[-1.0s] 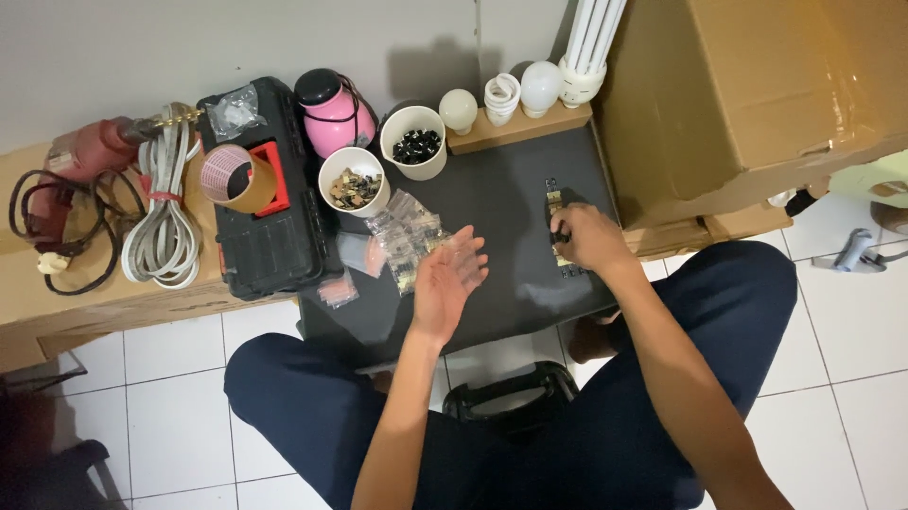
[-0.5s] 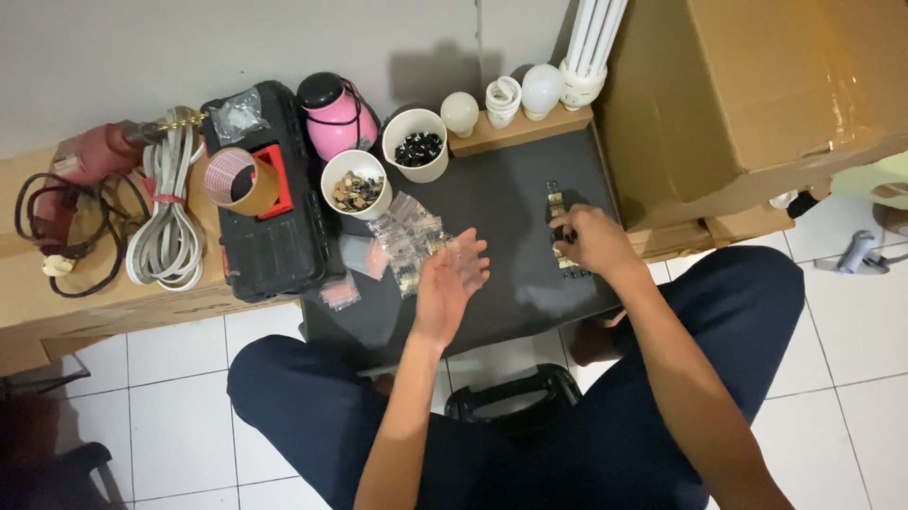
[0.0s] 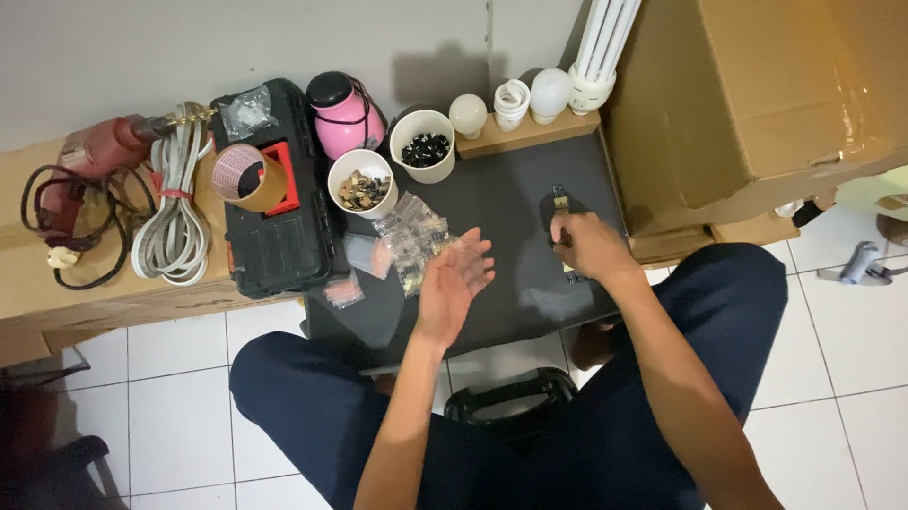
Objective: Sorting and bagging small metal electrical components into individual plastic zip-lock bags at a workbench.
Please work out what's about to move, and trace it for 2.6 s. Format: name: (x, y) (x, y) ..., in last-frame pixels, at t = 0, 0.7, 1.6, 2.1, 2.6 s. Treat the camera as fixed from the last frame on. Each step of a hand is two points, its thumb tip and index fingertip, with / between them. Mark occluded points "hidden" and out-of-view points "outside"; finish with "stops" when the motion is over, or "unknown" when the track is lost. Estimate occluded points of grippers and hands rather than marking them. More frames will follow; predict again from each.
small clear zip-lock bag: (467, 264) (475, 262) (485, 270) (484, 272) (475, 275)
small brass and black electrical component: (563, 237) (502, 229) (496, 248) (491, 251) hidden
left hand: (445, 250)/(475, 231) (461, 250)/(482, 235) (476, 255)/(496, 245) (476, 254)/(498, 245) (469, 251)/(497, 242)
right hand: (560, 250)/(558, 244) (507, 234)/(514, 219) (496, 240)/(494, 230) (491, 242)/(489, 237) (507, 260)/(478, 243)

